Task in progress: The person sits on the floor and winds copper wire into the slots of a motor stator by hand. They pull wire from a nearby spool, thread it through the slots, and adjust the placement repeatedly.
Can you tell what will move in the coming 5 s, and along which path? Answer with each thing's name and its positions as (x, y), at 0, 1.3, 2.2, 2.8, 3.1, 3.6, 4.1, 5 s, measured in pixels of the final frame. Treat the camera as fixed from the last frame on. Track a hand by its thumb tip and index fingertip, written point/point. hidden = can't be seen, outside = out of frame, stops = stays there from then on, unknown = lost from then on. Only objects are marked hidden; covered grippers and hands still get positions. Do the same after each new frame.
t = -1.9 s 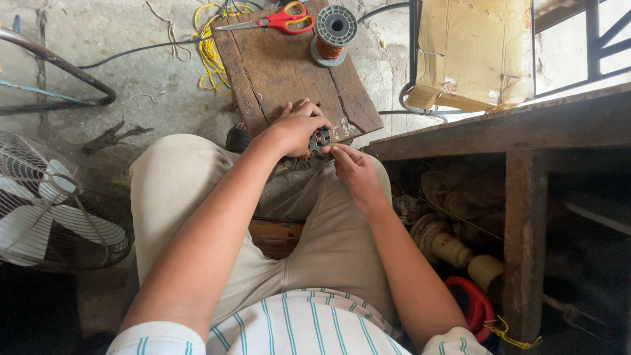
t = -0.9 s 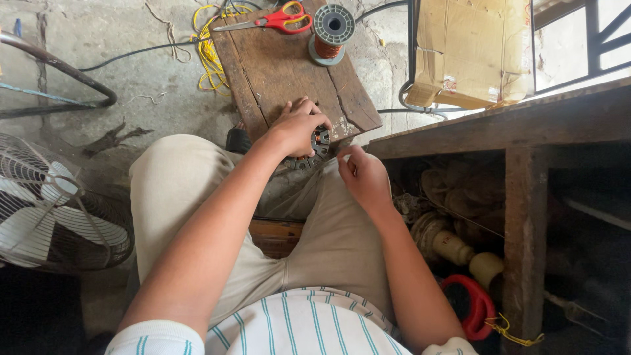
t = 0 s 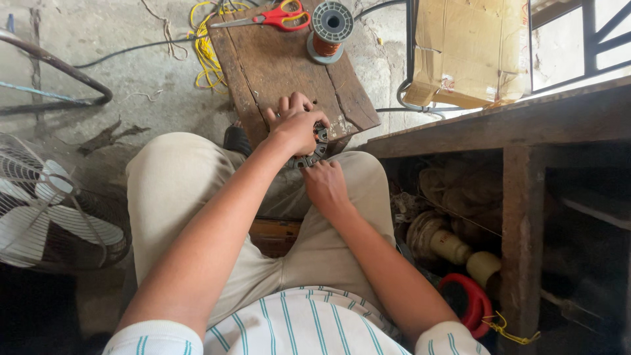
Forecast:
thin copper wire strand: (307, 167) (321, 149) (327, 157) (322, 160) (318, 165) (300, 185) (311, 176) (313, 152)
left hand: (302, 145)/(324, 130) (307, 163)/(328, 128) (310, 157)/(326, 129) (305, 156)/(326, 130) (304, 154)/(326, 130) (301, 152)/(325, 131) (302, 153)/(326, 130) (312, 154)/(327, 128)
right hand: (308, 175)/(304, 173) (326, 149)/(318, 154) (328, 163)/(332, 161) (325, 169)/(321, 163) (331, 182)/(317, 166) (320, 198)/(296, 189) (328, 184)/(314, 181) (325, 153)/(317, 151)

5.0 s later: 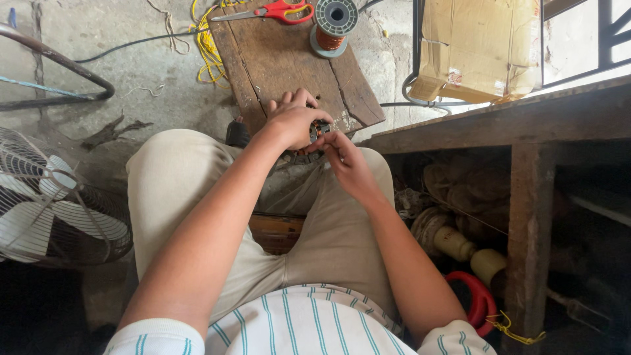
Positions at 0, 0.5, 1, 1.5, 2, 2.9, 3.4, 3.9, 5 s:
thin copper wire strand: (314, 147) (324, 145) (327, 145) (332, 150) (324, 157) (308, 164) (312, 162) (316, 145) (323, 161)
left hand: (313, 148)/(329, 122) (306, 153)/(328, 121) (307, 155)/(328, 122) (305, 152)/(328, 122) (302, 147)/(329, 123) (301, 145)/(328, 122) (301, 146)/(327, 124) (316, 151)/(329, 115) (307, 153)/(325, 116)
right hand: (326, 147)/(318, 145) (332, 150)/(329, 144) (329, 151)/(332, 143) (334, 156)/(336, 153) (328, 164)/(330, 160) (313, 177)/(311, 172) (314, 168)/(310, 168) (319, 147)/(312, 145) (323, 170)/(327, 165)

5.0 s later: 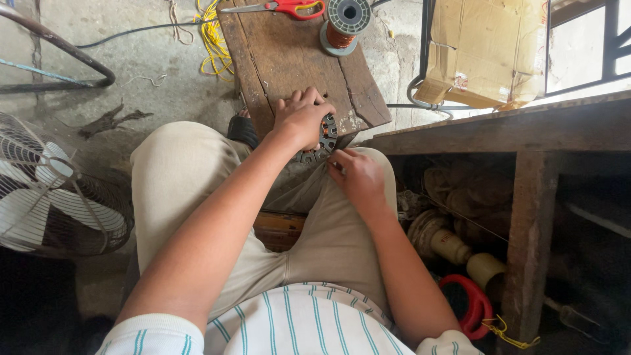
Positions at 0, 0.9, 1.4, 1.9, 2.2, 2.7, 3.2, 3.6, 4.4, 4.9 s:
thin copper wire strand: (329, 158) (310, 164) (321, 164) (318, 152) (327, 140) (336, 140) (338, 132) (343, 136) (328, 155) (337, 148)
right hand: (329, 167)/(333, 163) (321, 177)/(305, 165) (329, 173)/(322, 167) (324, 154)/(315, 157) (332, 143)/(322, 142) (340, 142)/(334, 146) (345, 130)/(332, 135) (344, 134)/(336, 136) (328, 161)/(328, 161) (347, 159)/(341, 158)

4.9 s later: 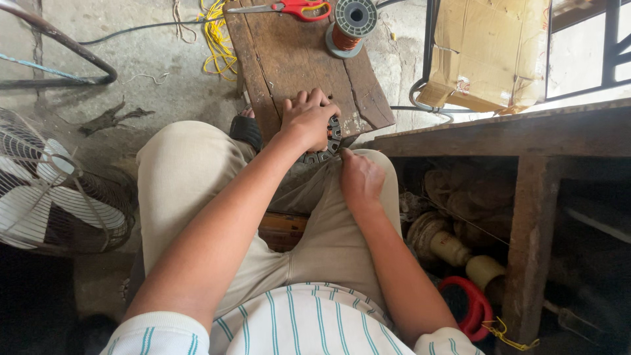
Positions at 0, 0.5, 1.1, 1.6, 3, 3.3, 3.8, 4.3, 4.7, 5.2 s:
thin copper wire strand: (341, 149) (315, 160) (326, 169) (336, 137) (313, 164) (316, 167) (323, 147) (328, 138) (341, 145) (334, 154)
right hand: (351, 160)/(345, 158) (312, 168)/(309, 164) (332, 185)/(323, 171) (340, 138)/(331, 136) (312, 172)/(310, 170) (329, 185)/(315, 172) (324, 150)/(316, 148) (329, 145)/(320, 142) (348, 148)/(343, 154) (332, 159)/(336, 170)

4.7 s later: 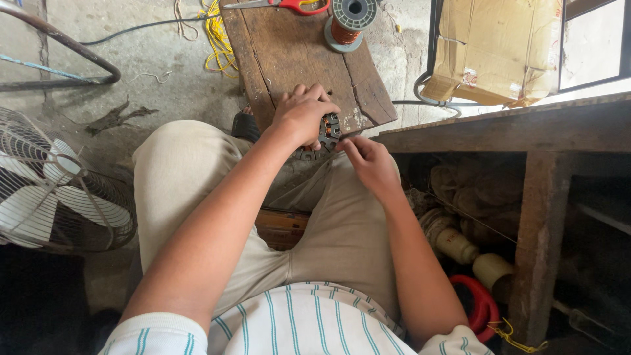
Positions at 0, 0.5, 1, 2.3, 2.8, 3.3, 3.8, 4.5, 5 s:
thin copper wire strand: (340, 142) (333, 152) (310, 161) (329, 138) (334, 159) (333, 153) (330, 154) (308, 164) (319, 156)
left hand: (314, 151)/(337, 110) (316, 150)/(337, 111) (315, 140)/(336, 112) (314, 151)/(334, 110) (305, 137)/(335, 111) (307, 140)/(335, 110) (307, 138)/(336, 112) (308, 139)/(335, 111) (313, 144)/(334, 113)
right hand: (347, 146)/(343, 152) (331, 157)/(336, 168) (311, 172)/(311, 169) (330, 141)/(319, 141) (338, 159)/(336, 166) (330, 160)/(333, 164) (333, 166)/(332, 169) (311, 179)/(308, 174) (321, 160)/(315, 162)

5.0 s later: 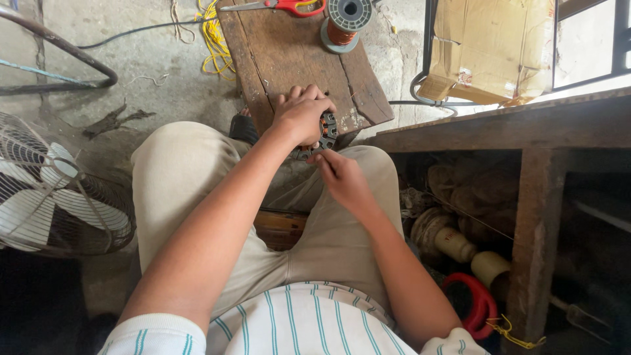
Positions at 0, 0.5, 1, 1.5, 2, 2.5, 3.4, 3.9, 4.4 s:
thin copper wire strand: (317, 155) (319, 152) (322, 147) (321, 147) (327, 141) (319, 171) (333, 153) (328, 162) (317, 155)
right hand: (319, 159)/(312, 161) (323, 152)/(313, 158) (323, 150)/(315, 151) (322, 150)/(315, 155) (333, 141)/(319, 148) (327, 170)/(320, 179) (334, 153)/(343, 165) (328, 166)/(334, 174) (318, 164)/(316, 170)

